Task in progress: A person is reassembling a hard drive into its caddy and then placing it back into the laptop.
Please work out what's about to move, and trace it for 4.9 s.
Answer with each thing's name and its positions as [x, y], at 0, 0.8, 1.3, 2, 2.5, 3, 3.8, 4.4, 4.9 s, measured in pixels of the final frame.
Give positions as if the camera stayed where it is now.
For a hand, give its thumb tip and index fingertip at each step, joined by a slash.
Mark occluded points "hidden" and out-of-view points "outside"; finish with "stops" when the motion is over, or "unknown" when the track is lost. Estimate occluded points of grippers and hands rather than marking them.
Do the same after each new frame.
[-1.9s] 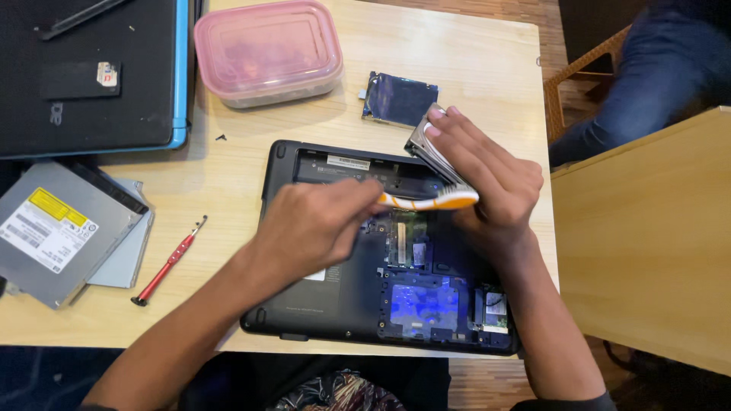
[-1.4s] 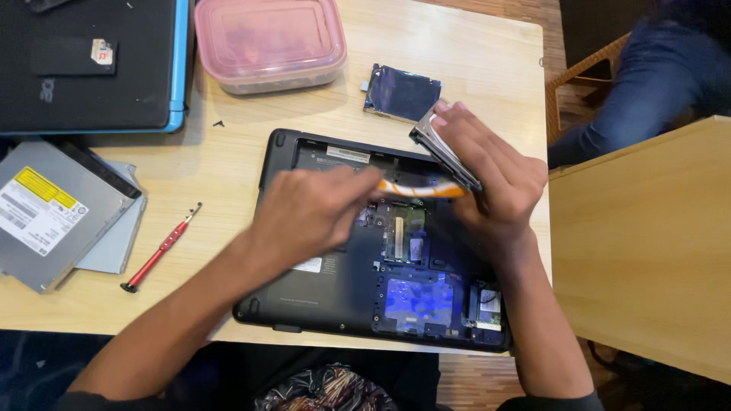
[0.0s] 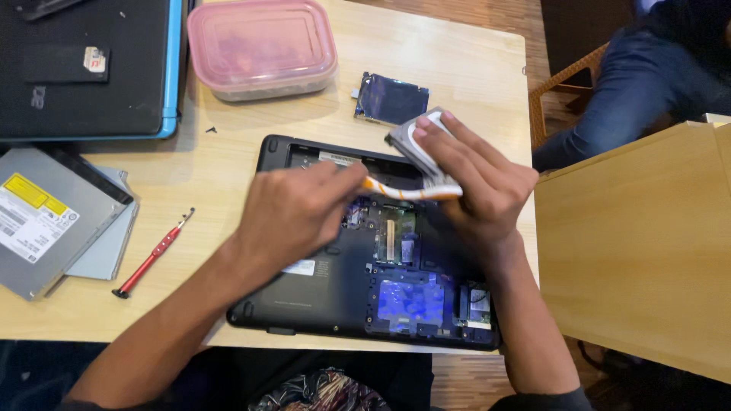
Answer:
orange and white toothbrush: [377, 187] [315, 171] [301, 174] [326, 180] [311, 178] [329, 203] [303, 148] [290, 133] [306, 145]
hard drive with white label and green circuit board: [425, 148] [403, 150] [394, 168] [408, 184] [405, 175] [409, 188] [397, 170] [387, 157] [391, 161]
left hand: [360, 190]/[360, 183] [363, 186]/[353, 205] [368, 211]/[363, 212] [366, 198]/[365, 213] [355, 186]/[356, 157] [354, 192]/[354, 190] [351, 170]/[345, 181] [342, 158]/[338, 170] [351, 165]/[333, 179]
right hand: [457, 176]/[422, 135] [445, 160]/[434, 150] [428, 153]/[422, 157] [445, 174]/[445, 184] [416, 187]/[428, 168] [412, 186]/[429, 164] [439, 164]/[432, 116] [427, 181]/[430, 119] [400, 186]/[413, 114]

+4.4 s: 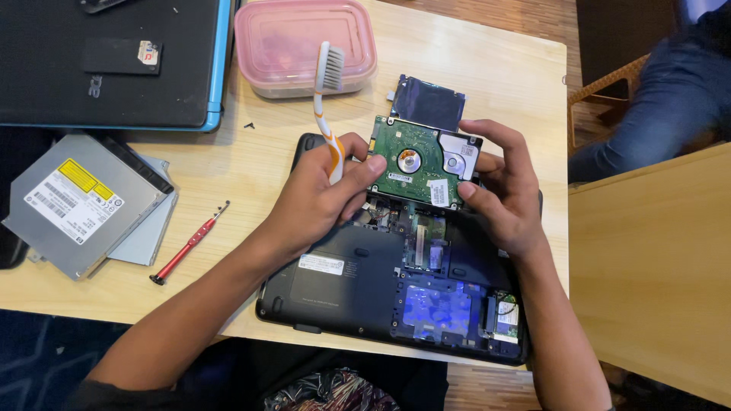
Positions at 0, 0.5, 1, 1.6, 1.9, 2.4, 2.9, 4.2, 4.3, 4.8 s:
orange and white toothbrush: [329, 135] [345, 147] [363, 169] [353, 159] [351, 150] [337, 153] [356, 159] [372, 162] [398, 198] [397, 201]
hard drive with white label and green circuit board: [424, 163] [428, 167] [433, 174] [430, 174] [429, 172] [442, 166] [463, 158] [491, 172] stops
left hand: [379, 161]/[374, 173] [388, 169]/[369, 182] [393, 175]/[385, 192] [388, 175]/[383, 192] [385, 171]/[384, 186] [391, 196]/[399, 179] [375, 167]/[386, 160] [374, 179]/[359, 178] [383, 191]/[367, 189] [381, 186]/[365, 183]
right hand: [462, 189]/[469, 127] [435, 193]/[452, 120] [463, 165]/[452, 128] [464, 173]/[455, 126] [465, 180]/[479, 115] [469, 167]/[482, 106] [498, 150]/[503, 104] [523, 141]/[529, 131] stops

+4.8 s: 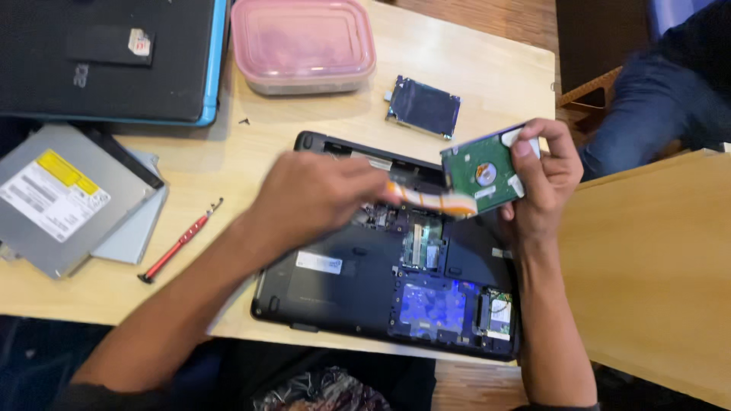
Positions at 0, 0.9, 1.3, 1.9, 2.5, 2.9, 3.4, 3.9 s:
orange and white toothbrush: [400, 193] [374, 146] [376, 138] [391, 142] [400, 193] [373, 154] [368, 153] [338, 107]
hard drive with white label and green circuit board: [489, 170] [434, 167] [437, 159] [473, 154] [500, 159] [491, 166] [491, 163] [495, 160]
left hand: [384, 177]/[368, 174] [391, 171]/[379, 180] [393, 174]/[388, 177] [374, 143]/[370, 166] [393, 182]/[377, 183] [388, 176]/[364, 182] [379, 166]/[347, 175] [350, 122]/[330, 137]
right hand: [526, 134]/[527, 124] [447, 172]/[446, 201] [461, 163]/[444, 181] [502, 146]/[482, 129] [509, 142]/[514, 114] [496, 148]/[502, 122] stops

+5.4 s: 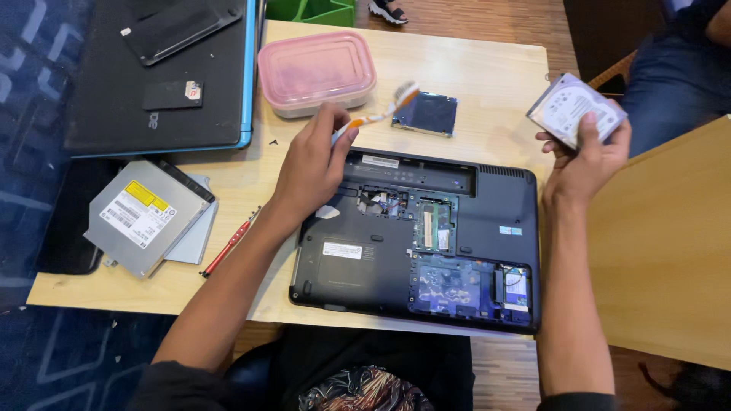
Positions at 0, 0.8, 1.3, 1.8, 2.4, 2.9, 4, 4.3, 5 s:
orange and white toothbrush: [360, 121] [317, 60] [307, 68] [307, 68] [307, 68] [307, 68] [307, 68] [307, 68] [313, 77]
hard drive with white label and green circuit board: [576, 113] [549, 114] [538, 128] [547, 126] [505, 182] [508, 202] [505, 221] [504, 231] [504, 231]
black and metal hard drive caddy: [425, 113] [425, 113] [434, 109] [374, 141] [333, 215] [323, 219] [392, 245] [331, 235] [317, 235]
left hand: [351, 130]/[345, 128] [322, 71]/[324, 54] [428, 137]/[447, 91] [352, 122]/[396, 109] [295, 201]/[357, 190] [289, 206]/[344, 192] [362, 230]/[411, 222] [294, 227]/[332, 208] [278, 230]/[331, 207]
right hand: [587, 111]/[600, 104] [564, 111]/[577, 102] [565, 122]/[569, 102] [567, 125]/[573, 107] [511, 198]/[540, 175] [537, 233]/[489, 217] [500, 270]/[488, 238] [401, 171]/[395, 156] [307, 90]/[306, 82]

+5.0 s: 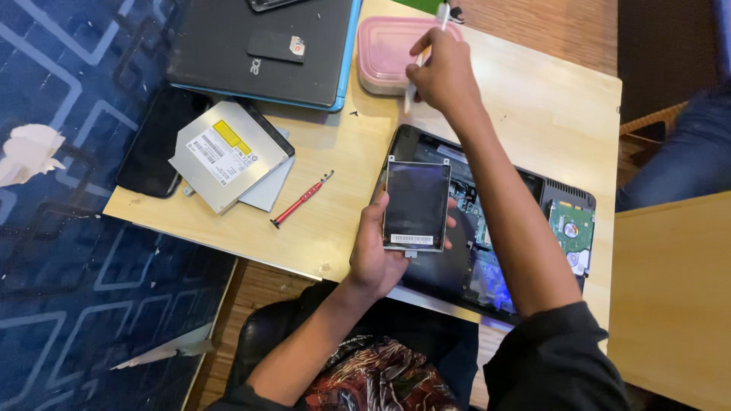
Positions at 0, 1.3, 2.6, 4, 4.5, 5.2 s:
orange and white toothbrush: [425, 55] [508, 315] [535, 285] [550, 320] [581, 306] [544, 345]
black and metal hard drive caddy: [416, 205] [469, 284] [483, 287] [483, 292] [485, 295] [496, 292]
left hand: [385, 193]/[435, 183] [447, 267]/[474, 262] [459, 261]/[484, 236] [464, 273]/[480, 245] [470, 279]/[486, 251] [482, 288]/[498, 258]
right hand: [416, 66]/[418, 59] [559, 322]/[528, 298] [570, 315]/[541, 284] [604, 368]/[562, 313] [627, 368]/[588, 302] [615, 379]/[574, 326]

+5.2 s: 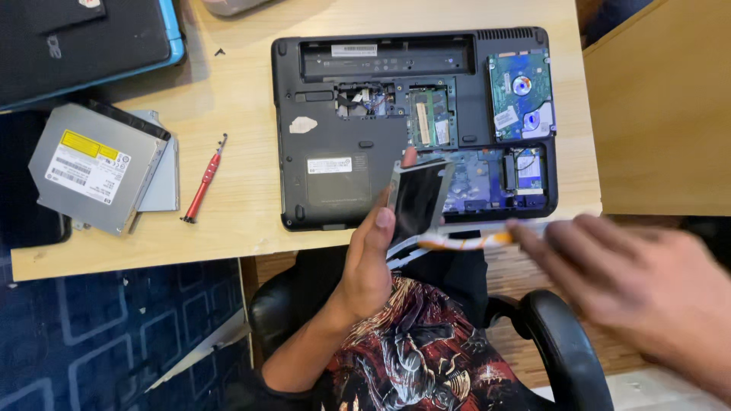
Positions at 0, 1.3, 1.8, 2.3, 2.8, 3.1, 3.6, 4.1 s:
orange and white toothbrush: [503, 237] [482, 246] [443, 249] [442, 245] [466, 235] [483, 213] [480, 201] [480, 212]
black and metal hard drive caddy: [418, 205] [359, 200] [355, 190] [373, 199] [403, 213] [414, 226] [424, 226] [400, 218]
left hand: [390, 210]/[416, 162] [323, 235]/[339, 158] [309, 212]/[388, 166] [327, 208]/[402, 179] [363, 214]/[385, 227] [371, 220]/[406, 214] [385, 226]/[412, 209] [363, 224]/[391, 208]
right hand: [590, 246]/[527, 207] [525, 272]/[510, 243] [458, 271]/[446, 249] [501, 250]/[451, 235] [524, 240]/[472, 230] [540, 235]/[487, 216] [534, 229]/[484, 206] [530, 244]/[477, 216]

